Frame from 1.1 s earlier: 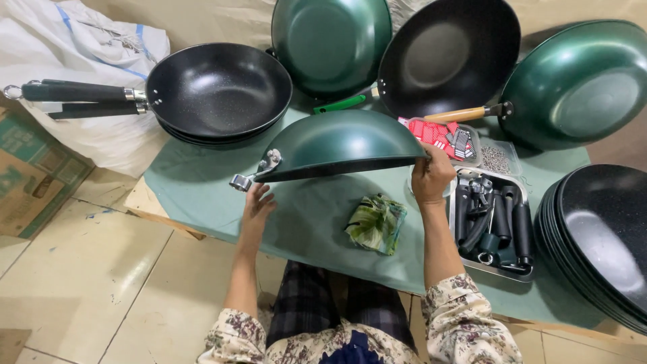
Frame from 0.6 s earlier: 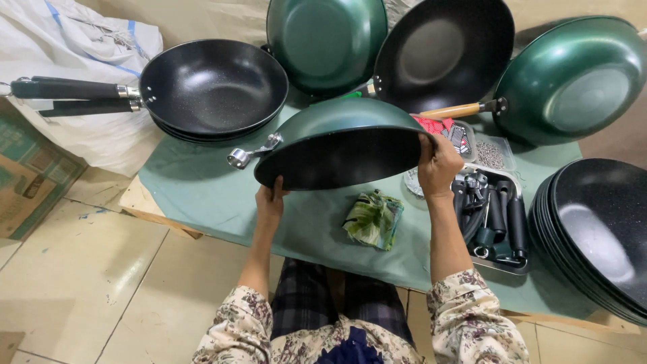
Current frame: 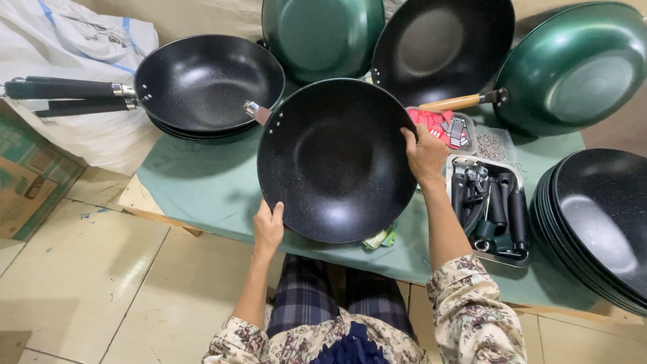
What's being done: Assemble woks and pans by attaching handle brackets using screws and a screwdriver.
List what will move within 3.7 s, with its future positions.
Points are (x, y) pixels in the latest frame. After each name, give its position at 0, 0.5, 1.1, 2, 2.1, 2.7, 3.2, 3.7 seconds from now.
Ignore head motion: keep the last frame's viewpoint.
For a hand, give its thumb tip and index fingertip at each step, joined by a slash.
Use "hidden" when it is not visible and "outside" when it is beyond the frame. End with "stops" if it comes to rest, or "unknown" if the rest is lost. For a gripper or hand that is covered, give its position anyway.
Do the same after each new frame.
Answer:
green wok with black interior and metal handle bracket: (337, 162) (334, 167) (334, 166) (357, 168) stops
yellow-handled screwdriver: hidden hidden (433, 211) (433, 211) (433, 211) (436, 219) (434, 264) (406, 192)
green patterned folded cloth: (380, 238) (380, 238) (384, 231) (427, 212) stops
left hand: (278, 201)/(277, 195) (283, 214)/(277, 201) (281, 216)/(279, 212) (285, 225)/(295, 223) (307, 243)/(317, 245) (426, 238)/(429, 228) (425, 276)/(436, 270) (262, 178)/(262, 171)
right hand: (403, 128)/(414, 135) (417, 147)/(408, 146) (377, 211)/(381, 196) (425, 244)/(421, 231) (425, 244)/(422, 231) (427, 247)/(428, 240) (440, 309)/(442, 278) (433, 225)/(429, 204)

